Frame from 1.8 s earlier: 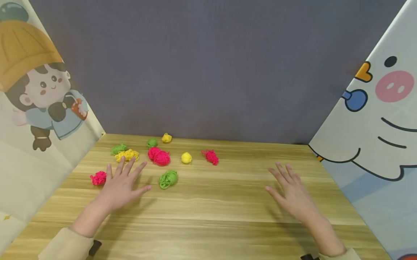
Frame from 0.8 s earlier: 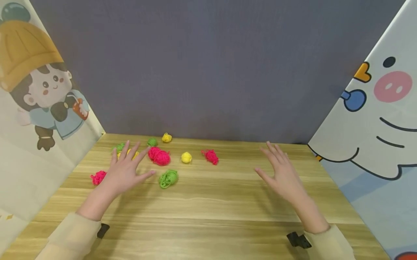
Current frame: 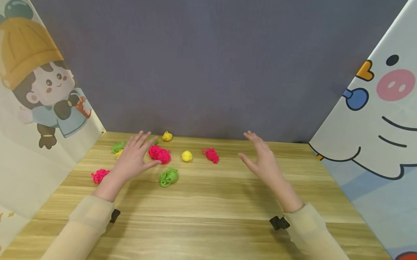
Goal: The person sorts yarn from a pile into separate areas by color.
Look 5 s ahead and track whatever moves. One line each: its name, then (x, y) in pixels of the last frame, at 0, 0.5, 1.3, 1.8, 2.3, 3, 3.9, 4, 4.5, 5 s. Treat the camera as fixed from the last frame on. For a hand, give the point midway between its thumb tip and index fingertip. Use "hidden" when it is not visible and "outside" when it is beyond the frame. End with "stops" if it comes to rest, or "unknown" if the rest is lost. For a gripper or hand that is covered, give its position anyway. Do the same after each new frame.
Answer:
small pink yarn bundle: (212, 155) (212, 155) (212, 155) (211, 155) (210, 155) (210, 155) (211, 153) (212, 151) (221, 145) (235, 141)
left hand: (158, 150) (161, 151) (162, 152) (163, 155) stops
right hand: (244, 145) (229, 146) (215, 151) (212, 153) (212, 156) (213, 157) (215, 154) (215, 152) (225, 145) (240, 142)

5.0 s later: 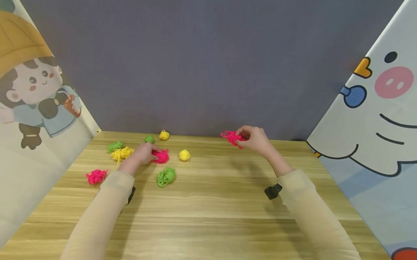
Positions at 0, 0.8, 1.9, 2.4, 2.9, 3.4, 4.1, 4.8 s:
small pink yarn bundle: (234, 139) (258, 140) (271, 152) (268, 155) stops
right hand: (238, 140) (264, 142) (277, 154) (274, 157) stops

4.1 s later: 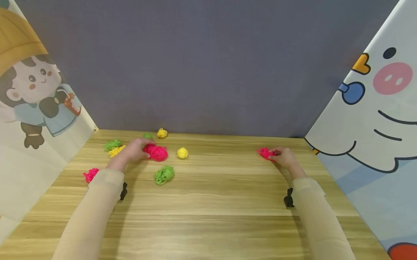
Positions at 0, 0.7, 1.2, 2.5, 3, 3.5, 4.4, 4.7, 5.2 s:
large pink yarn bundle: (156, 152) (156, 154) (155, 152) (160, 141) (170, 140) (184, 142) (211, 148) (218, 151) (230, 153)
left hand: (153, 150) (152, 150) (152, 149) (156, 141) (166, 140) (182, 143) (209, 148) (217, 151) (228, 154)

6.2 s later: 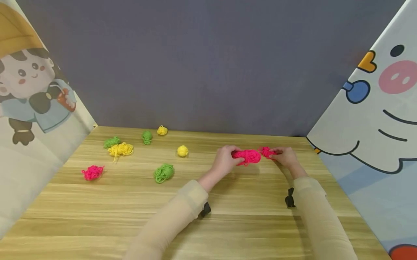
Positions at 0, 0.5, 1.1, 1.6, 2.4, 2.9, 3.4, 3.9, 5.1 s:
large pink yarn bundle: (247, 157) (249, 159) (254, 160) (256, 159) (259, 161) stops
left hand: (246, 156) (247, 158) (252, 160) (254, 158) (256, 160) (255, 159) (255, 156) (248, 152) (204, 145)

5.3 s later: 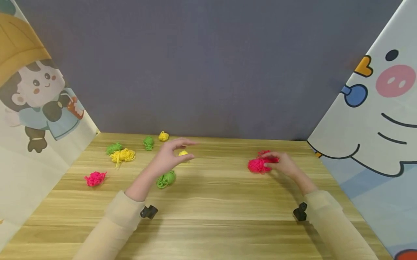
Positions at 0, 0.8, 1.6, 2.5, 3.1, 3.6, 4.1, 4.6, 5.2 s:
small pink yarn bundle: (95, 179) (95, 179) (95, 179) (95, 179) (95, 179) (93, 179) (96, 176) (103, 167) (117, 155)
left hand: (197, 150) (160, 154) (128, 161) (107, 171) (101, 176) (97, 180) (99, 177) (107, 168) (122, 156)

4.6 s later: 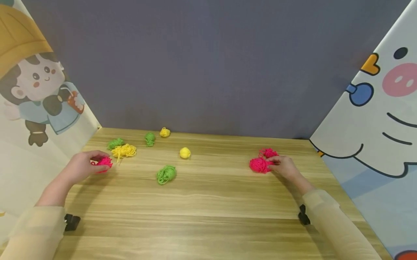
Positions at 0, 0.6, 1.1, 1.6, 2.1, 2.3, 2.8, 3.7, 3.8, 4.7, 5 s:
small pink yarn bundle: (104, 163) (118, 152) (131, 144) (145, 140) (165, 134) (173, 133) (190, 132) (216, 133) (218, 133) (236, 137) (242, 144)
left hand: (108, 164) (123, 152) (136, 144) (151, 139) (170, 133) (178, 132) (196, 131) (223, 133) (225, 133) (242, 137) (248, 143)

